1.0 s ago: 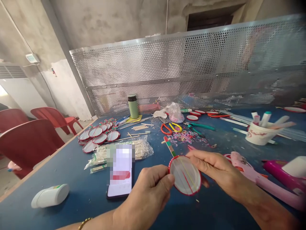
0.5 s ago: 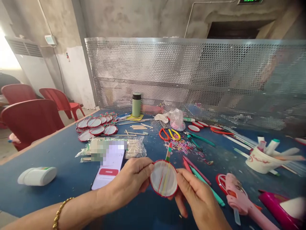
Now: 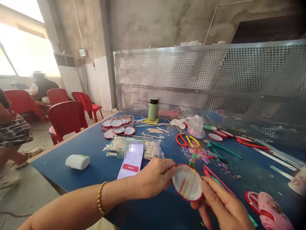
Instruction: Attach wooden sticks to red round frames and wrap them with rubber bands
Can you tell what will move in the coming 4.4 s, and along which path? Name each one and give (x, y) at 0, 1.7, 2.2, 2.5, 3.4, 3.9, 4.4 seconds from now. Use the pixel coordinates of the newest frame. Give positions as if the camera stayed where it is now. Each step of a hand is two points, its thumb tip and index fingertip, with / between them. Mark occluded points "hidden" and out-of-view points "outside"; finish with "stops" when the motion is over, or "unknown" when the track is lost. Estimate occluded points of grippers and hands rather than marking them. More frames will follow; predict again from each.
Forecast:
left hand: (179, 168)/(170, 182) (126, 116)/(125, 115) unknown

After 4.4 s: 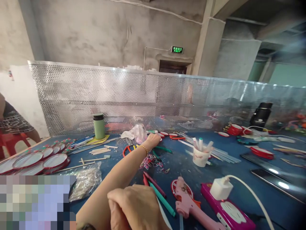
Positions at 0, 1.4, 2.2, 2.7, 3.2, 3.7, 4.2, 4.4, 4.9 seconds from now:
red round frame with white face: hidden (107, 173) (116, 185) (118, 196) (120, 195) (121, 193) (115, 203) (110, 202) (106, 208)
small pink rubber band: hidden hidden hidden hidden hidden hidden (104, 194) (104, 193) (102, 200)
right hand: (116, 199)/(108, 207) (99, 172)/(98, 179) (145, 157)/(144, 161) (128, 161)/(128, 164) (131, 159)/(131, 157) (124, 167)/(124, 170) (105, 198)/(104, 201) (104, 198)/(103, 202) (105, 203)/(103, 208)

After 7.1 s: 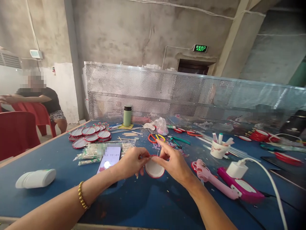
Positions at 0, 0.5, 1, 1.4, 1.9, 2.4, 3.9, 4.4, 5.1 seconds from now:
red round frame with white face: (155, 167) (151, 170) (150, 168) (148, 154) (145, 143) (146, 149) (149, 154) (150, 156) (150, 157)
left hand: (149, 158)/(150, 161) (146, 162)/(149, 160) (146, 159)/(153, 161) (142, 146)/(144, 148) (142, 139)/(141, 141) (142, 144)/(143, 143) (145, 149)/(145, 148) (149, 144)/(146, 150) (147, 147)/(144, 151)
right hand: (153, 156)/(155, 139) (147, 174)/(148, 166) (148, 167)/(151, 168) (153, 150)/(151, 155) (149, 154)/(148, 156) (144, 159)/(140, 156) (150, 151)/(149, 155) (150, 153)/(150, 157) (150, 153)/(150, 157)

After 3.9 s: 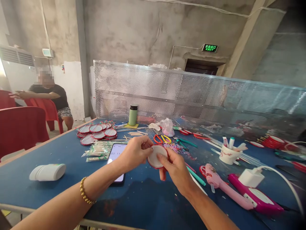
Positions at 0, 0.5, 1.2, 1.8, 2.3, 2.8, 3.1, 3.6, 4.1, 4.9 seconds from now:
red round frame with white face: (157, 156) (159, 158) (159, 159) (161, 157) (161, 157) (161, 157) (164, 154) (153, 153) (156, 163) (156, 180)
left hand: (152, 150)/(153, 149) (158, 146)/(154, 152) (155, 148)/(152, 152) (154, 148)/(158, 148) (154, 148)/(156, 150) (153, 145)/(156, 145) (160, 152)/(156, 157) (149, 154)/(148, 156) (153, 161)/(152, 164) (152, 167)/(153, 170)
right hand: (158, 153)/(157, 156) (158, 154)/(157, 158) (158, 154)/(157, 159) (160, 153)/(157, 156) (160, 154)/(156, 156) (161, 153)/(157, 155) (162, 151)/(159, 154) (188, 127)/(185, 130) (173, 147)/(170, 149) (160, 154)/(158, 156)

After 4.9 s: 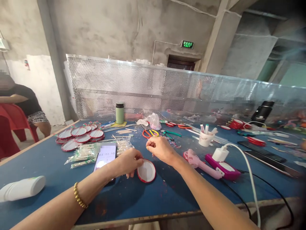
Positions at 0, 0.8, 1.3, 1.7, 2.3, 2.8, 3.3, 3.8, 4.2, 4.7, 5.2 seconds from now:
red round frame with white face: (146, 171) (149, 173) (149, 173) (149, 173) (146, 176) (143, 152) (144, 156) (146, 155) (146, 153) (139, 139) (137, 136)
small yellow rubber band: hidden (147, 149) (145, 147) (149, 148) (156, 147) (153, 150) (146, 155) (146, 154) (147, 153) (146, 145) (142, 145)
left hand: (142, 160)/(144, 163) (147, 149)/(144, 150) (140, 149)/(141, 151) (146, 148)/(144, 152) (139, 165)/(140, 166) (137, 149)/(138, 150) (139, 150)/(140, 153) (140, 150)/(140, 151) (142, 148)/(146, 142) (135, 137)/(136, 132) (134, 136)/(134, 131)
right hand: (149, 147)/(147, 149) (148, 149)/(144, 143) (146, 148)/(147, 151) (152, 152)/(144, 151) (151, 148)/(148, 144) (149, 157)/(149, 143) (142, 168)/(142, 143) (141, 165)/(141, 147) (142, 160)/(141, 150) (145, 145)/(145, 147) (143, 149)/(144, 153)

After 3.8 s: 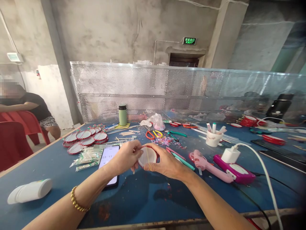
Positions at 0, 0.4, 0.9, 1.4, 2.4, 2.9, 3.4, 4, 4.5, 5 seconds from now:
red round frame with white face: (147, 157) (148, 156) (140, 141) (137, 138) (140, 141) (139, 140) (147, 151) (144, 146) (147, 155) (147, 155)
small yellow rubber band: (148, 157) (149, 155) (147, 148) (143, 148) (143, 150) (147, 146) hidden hidden hidden hidden
left hand: (142, 152)/(142, 153) (143, 150)/(148, 144) (136, 139)/(137, 133) (135, 138)/(135, 133) (137, 140)/(138, 134) (136, 139)/(136, 134) (143, 147)/(146, 141) (140, 148)/(140, 151) (142, 155)/(144, 156) (141, 155)/(144, 156)
right hand: (143, 168)/(142, 150) (143, 163)/(143, 152) (146, 147)/(147, 149) (144, 152)/(145, 156) (143, 152)/(144, 156) (148, 146)/(148, 150) (150, 146)/(149, 153) (174, 126)/(170, 125) (173, 135)/(170, 138) (163, 142)/(160, 144)

